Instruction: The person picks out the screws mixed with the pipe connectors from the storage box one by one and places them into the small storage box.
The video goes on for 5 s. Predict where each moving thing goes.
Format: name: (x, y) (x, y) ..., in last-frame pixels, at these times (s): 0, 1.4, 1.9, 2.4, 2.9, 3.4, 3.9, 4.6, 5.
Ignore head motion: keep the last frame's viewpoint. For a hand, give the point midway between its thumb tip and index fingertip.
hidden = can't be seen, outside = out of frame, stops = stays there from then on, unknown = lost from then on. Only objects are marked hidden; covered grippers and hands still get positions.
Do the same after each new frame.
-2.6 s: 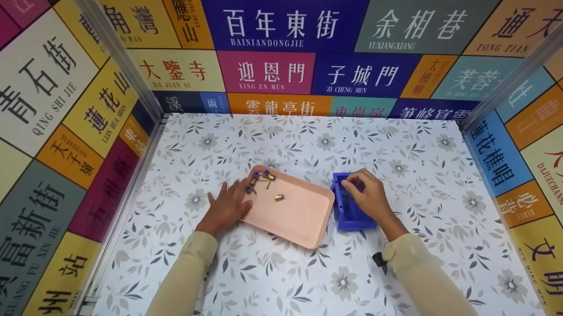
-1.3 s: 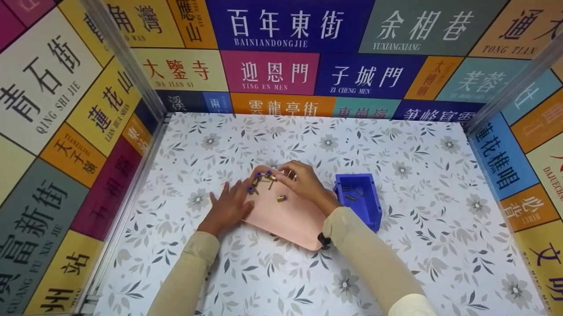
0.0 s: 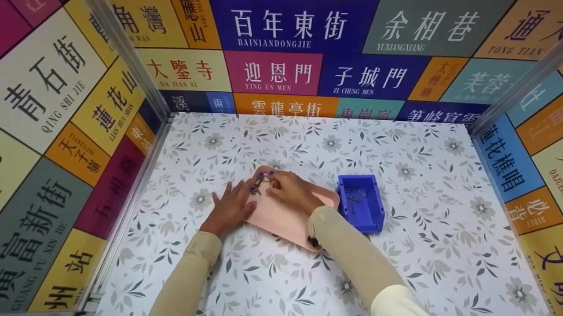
small dark screw: hidden hidden (268, 183) (276, 174) (306, 163) (335, 161) (352, 166) (357, 178) (350, 190)
right hand: (274, 182) (273, 183) (275, 179) (285, 173) (314, 159) (344, 158) (358, 165) (366, 174) (367, 175)

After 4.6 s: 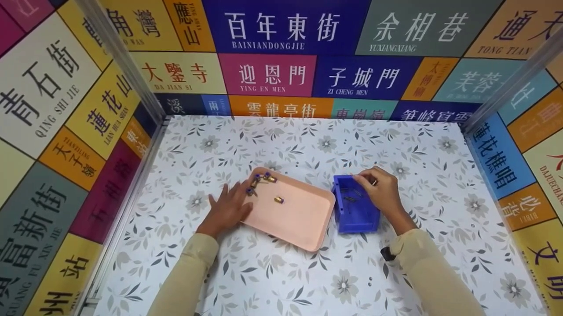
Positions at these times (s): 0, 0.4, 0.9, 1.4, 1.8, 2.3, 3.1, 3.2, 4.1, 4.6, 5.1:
small dark screw: (352, 177) (345, 189) (345, 189) (345, 189) hidden hidden hidden hidden hidden hidden hidden
right hand: (361, 174) (362, 175) (362, 175) (360, 175) (350, 174) (331, 172) (295, 172) (291, 172) (268, 175) (263, 175) (263, 175)

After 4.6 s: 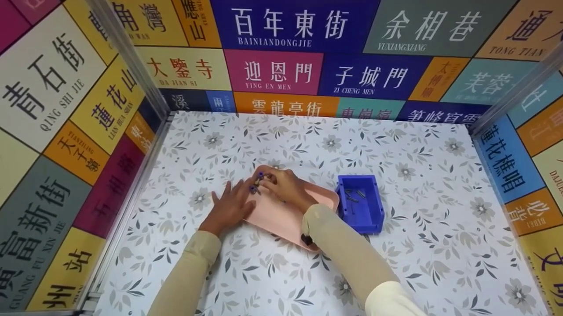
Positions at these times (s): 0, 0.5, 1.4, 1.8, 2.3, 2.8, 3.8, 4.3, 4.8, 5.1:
small dark screw: hidden hidden hidden (264, 181) (265, 180) (267, 179) (272, 178) (274, 176) (277, 173) (285, 171)
right hand: (266, 173) (267, 173) (270, 178) (271, 180) (270, 178) (272, 177) (281, 176) (282, 174) (285, 172) (292, 169)

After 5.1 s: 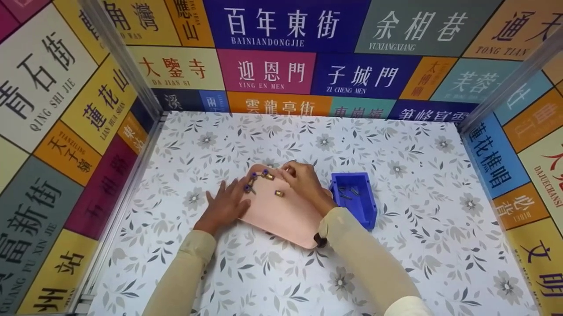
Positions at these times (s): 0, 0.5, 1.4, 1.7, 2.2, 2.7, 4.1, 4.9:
small dark screw: (279, 169) (296, 164) (338, 179) (349, 181) (355, 184) (354, 186) hidden hidden
right hand: (286, 167) (302, 162) (345, 175) (357, 178) (364, 180) (364, 181) (336, 172) (288, 168)

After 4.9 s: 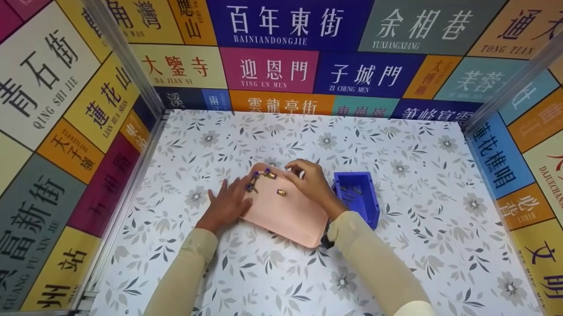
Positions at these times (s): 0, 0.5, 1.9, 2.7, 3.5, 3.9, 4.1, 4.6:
small dark screw: (255, 190) (255, 190) hidden hidden hidden hidden (260, 183) (266, 176)
right hand: (290, 167) (275, 170) (263, 186) (264, 182) (265, 183) (266, 182) (267, 180) (274, 174)

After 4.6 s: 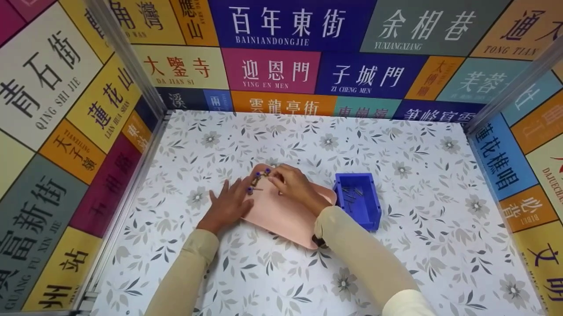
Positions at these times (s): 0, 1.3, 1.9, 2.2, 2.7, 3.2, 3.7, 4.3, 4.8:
small dark screw: (267, 177) (322, 161) (351, 167) (361, 172) (365, 179) (365, 180) (365, 180) hidden hidden
right hand: (276, 174) (332, 160) (362, 168) (371, 172) (375, 178) (375, 180) (375, 180) (372, 175) (352, 165)

